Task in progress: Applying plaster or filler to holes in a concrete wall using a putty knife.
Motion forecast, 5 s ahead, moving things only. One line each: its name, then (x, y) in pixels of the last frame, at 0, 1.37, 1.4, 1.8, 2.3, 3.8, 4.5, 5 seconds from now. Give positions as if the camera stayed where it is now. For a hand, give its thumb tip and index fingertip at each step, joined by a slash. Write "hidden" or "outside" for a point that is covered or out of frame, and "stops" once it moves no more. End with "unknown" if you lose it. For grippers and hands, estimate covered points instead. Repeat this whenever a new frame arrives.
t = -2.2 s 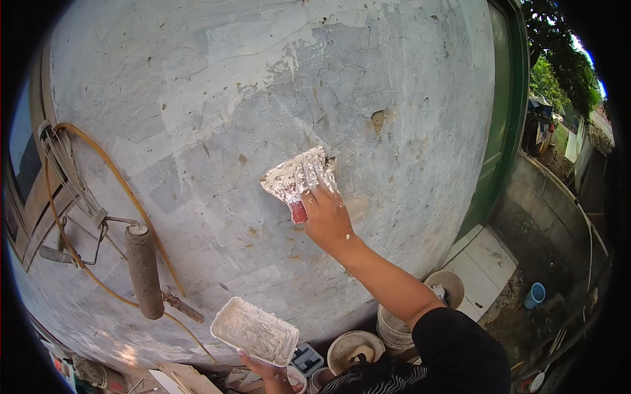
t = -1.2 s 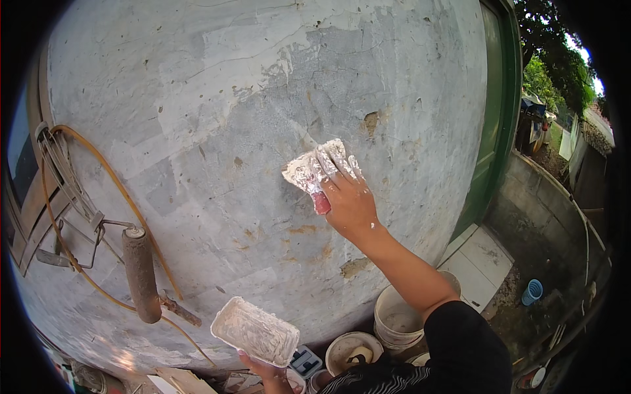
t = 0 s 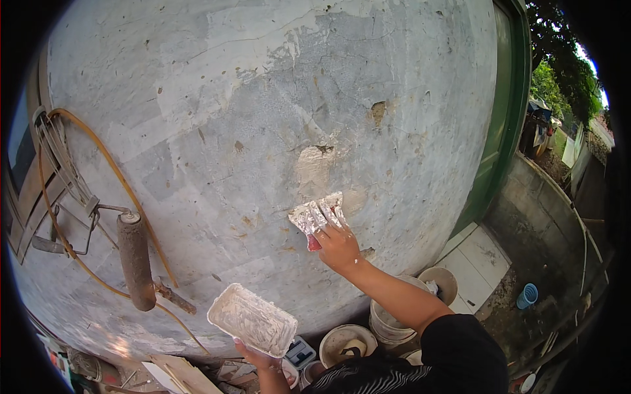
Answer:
red plaster-covered putty knife: (317, 219) (268, 328) (266, 330) (252, 333) (242, 334) (239, 336) (243, 337) (237, 325)
rectangular plastic tub of filler: (252, 320) (232, 344) (232, 345) (231, 346) (231, 350) (232, 354) (242, 350) (239, 347)
left hand: (232, 339)/(242, 313) (235, 377)/(231, 339) (236, 377)/(232, 340) (236, 377)/(227, 342) (232, 378)/(228, 341) (221, 380)/(227, 345) (226, 371)/(239, 341) (220, 367)/(236, 338)
right hand: (324, 245)/(316, 233) (276, 330)/(276, 322) (274, 332)/(275, 323) (261, 335)/(265, 328) (249, 338)/(255, 329) (245, 339)/(247, 310) (247, 343)/(250, 313) (245, 331)/(249, 302)

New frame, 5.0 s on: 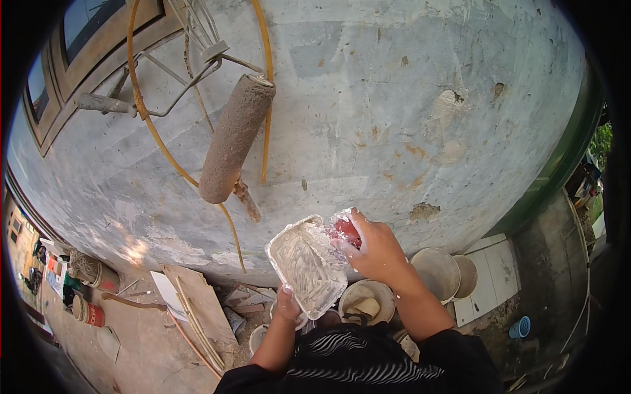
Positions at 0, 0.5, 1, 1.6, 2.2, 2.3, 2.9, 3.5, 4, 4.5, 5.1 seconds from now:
red plaster-covered putty knife: (329, 237) (323, 241) (323, 241) (313, 272) (307, 265) (305, 267) (299, 270) (296, 277) (328, 256) stops
rectangular plastic tub of filler: (307, 267) (307, 266) (306, 266) (299, 267) (296, 272) (294, 273) (290, 272) (288, 271) hidden hidden (278, 265)
left hand: (282, 286)/(301, 257) (286, 282)/(301, 258) (282, 281)/(303, 257) (277, 286)/(300, 257) (265, 295)/(285, 260) (265, 295)/(285, 260) (268, 298)/(281, 261) (271, 299)/(286, 259) unknown
right hand: (338, 246)/(351, 215) (336, 248)/(332, 222) (335, 253)/(335, 228) (322, 280)/(323, 257) (315, 274)/(324, 242) (314, 276)/(322, 244) (309, 281)/(316, 250) (304, 285)/(310, 252) (332, 261)/(344, 250) (336, 267)/(346, 254) (334, 269)/(348, 244)

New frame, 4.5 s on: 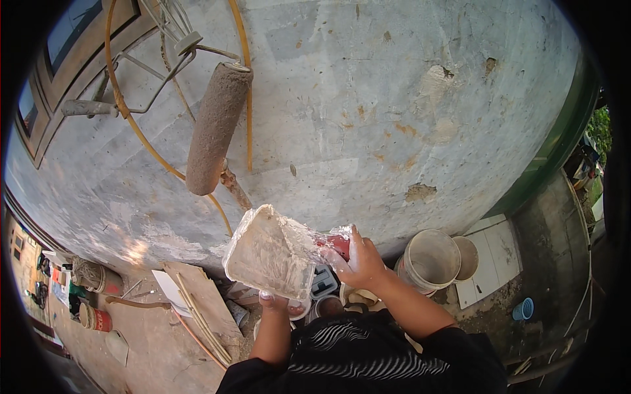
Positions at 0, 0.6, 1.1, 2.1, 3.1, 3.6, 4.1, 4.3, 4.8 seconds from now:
red plaster-covered putty knife: (314, 242) (316, 243) (309, 260) (312, 265) (318, 264) (316, 269) (317, 264) (317, 265) (313, 261)
rectangular plastic tub of filler: hidden (270, 254) (257, 267) (261, 281) (275, 268) (276, 267) (277, 262) (280, 259) (279, 252)
right hand: (329, 252)/(339, 238) (326, 254)/(340, 228) (321, 267)/(330, 245) (325, 267)/(331, 252) (331, 267)/(335, 256) (329, 266)/(333, 258) (328, 266)/(331, 257) (327, 266)/(328, 257) (326, 262)/(323, 256)

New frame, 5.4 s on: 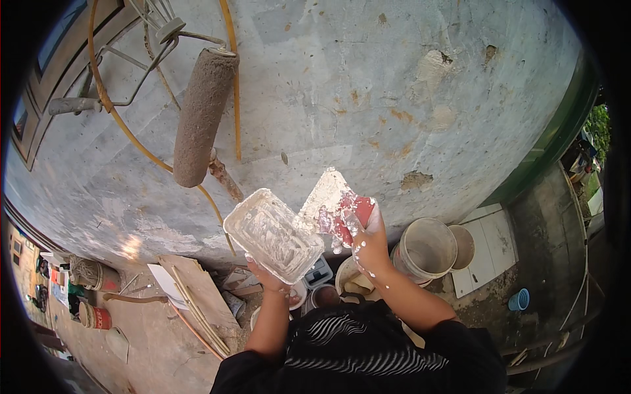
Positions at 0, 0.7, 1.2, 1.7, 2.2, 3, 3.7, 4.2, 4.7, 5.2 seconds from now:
red plaster-covered putty knife: (335, 207) (337, 203) (365, 207) (371, 229) (397, 203) (425, 220) (427, 211) (438, 205) (440, 202) (433, 206)
rectangular plastic tub of filler: (273, 236) (298, 236) (297, 230) (329, 208) (340, 208) (344, 195) (378, 198) (388, 200) stops
left hand: (245, 256)/(262, 228) (273, 249)/(290, 229) (276, 248)/(291, 223) (307, 222)/(324, 201) (323, 223)/(335, 200) (319, 204)/(333, 184) (367, 214)/(370, 193) (380, 219)/(378, 196) (382, 220)/(378, 195) (388, 218)/(378, 195)
right hand: (347, 213)/(350, 202) (348, 210)/(354, 199) (380, 212)/(371, 205) (382, 246)/(385, 223) (406, 222)/(404, 203) (430, 237)/(433, 222) (437, 218)/(436, 209) (446, 215)/(445, 208) (448, 215)/(447, 205) (442, 219)/(439, 207)

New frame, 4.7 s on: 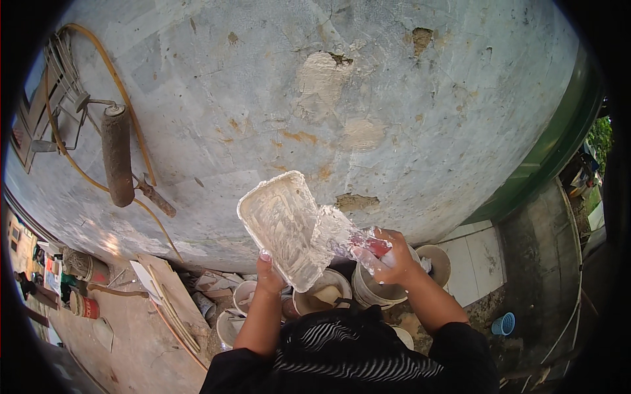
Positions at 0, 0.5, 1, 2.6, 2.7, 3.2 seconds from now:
red plaster-covered putty knife: (347, 237) (346, 239) (344, 240) (354, 107) (338, 104) (315, 101)
rectangular plastic tub of filler: (285, 230) (292, 232) (296, 225) (264, 233) (261, 233) (260, 227)
left hand: (261, 252)/(282, 223) (274, 251)/(286, 222) (289, 244)/(288, 215) (234, 243)/(256, 219) (231, 243)/(254, 219) (231, 235)/(254, 212)
right hand: (356, 253)/(358, 242) (354, 256)/(356, 240) (351, 251)/(346, 246) (363, 133)/(369, 101) (348, 129)/(351, 97) (316, 131)/(322, 102)

